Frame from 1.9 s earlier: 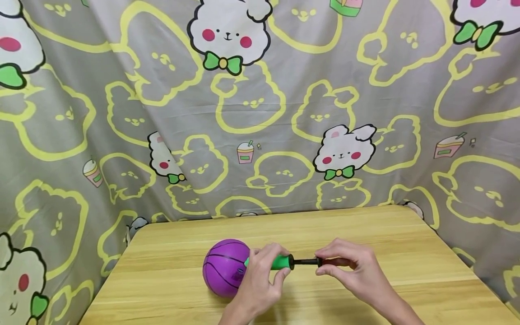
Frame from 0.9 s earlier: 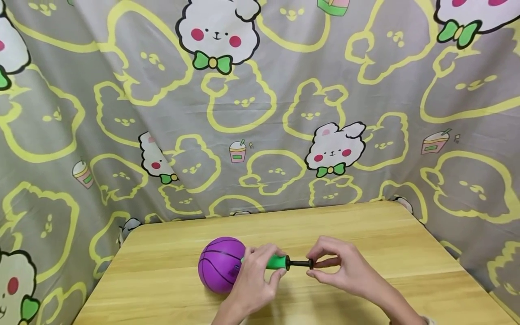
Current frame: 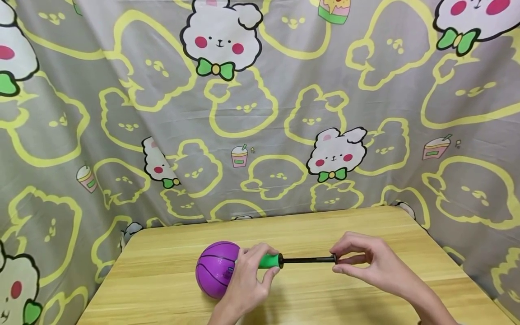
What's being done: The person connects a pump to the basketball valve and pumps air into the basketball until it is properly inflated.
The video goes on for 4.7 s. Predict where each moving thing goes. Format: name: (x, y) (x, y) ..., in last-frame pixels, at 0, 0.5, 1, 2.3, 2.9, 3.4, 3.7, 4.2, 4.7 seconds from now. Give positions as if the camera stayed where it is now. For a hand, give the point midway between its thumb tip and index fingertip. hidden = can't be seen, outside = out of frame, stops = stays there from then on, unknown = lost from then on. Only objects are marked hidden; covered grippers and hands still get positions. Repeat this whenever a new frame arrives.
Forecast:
green hand pump with black handle: (271, 261) (270, 261) (276, 265) (279, 261) (276, 267) (279, 261) (279, 261) (283, 261) (285, 259)
left hand: (280, 265) (280, 266) (287, 271) (247, 265) stops
right hand: (336, 264) (326, 263) (305, 270) (299, 261) (284, 267) (273, 265) (261, 266) stops

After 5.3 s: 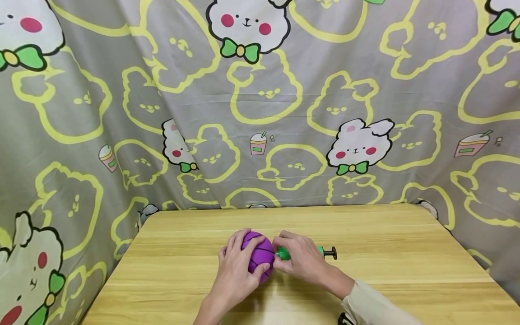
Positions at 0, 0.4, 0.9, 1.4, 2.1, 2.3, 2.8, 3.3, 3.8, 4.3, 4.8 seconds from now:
small purple basketball: (252, 257) (256, 258) (256, 258) (258, 258) (258, 259) (256, 258) (266, 256) (272, 258) (272, 259) (278, 259) (278, 258)
green hand pump with black handle: (305, 253) (310, 255) (314, 255) (318, 260) (321, 260) (332, 260) (338, 268) (329, 266) stops
left hand: (266, 254) (269, 255) (269, 255) (270, 256) (272, 257) (271, 257) (279, 259) (282, 261) (284, 263) stops
right hand: (277, 259) (282, 261) (286, 261) (289, 263) (293, 264) (303, 262) (316, 252) (316, 245) (315, 249) (318, 254) (322, 257)

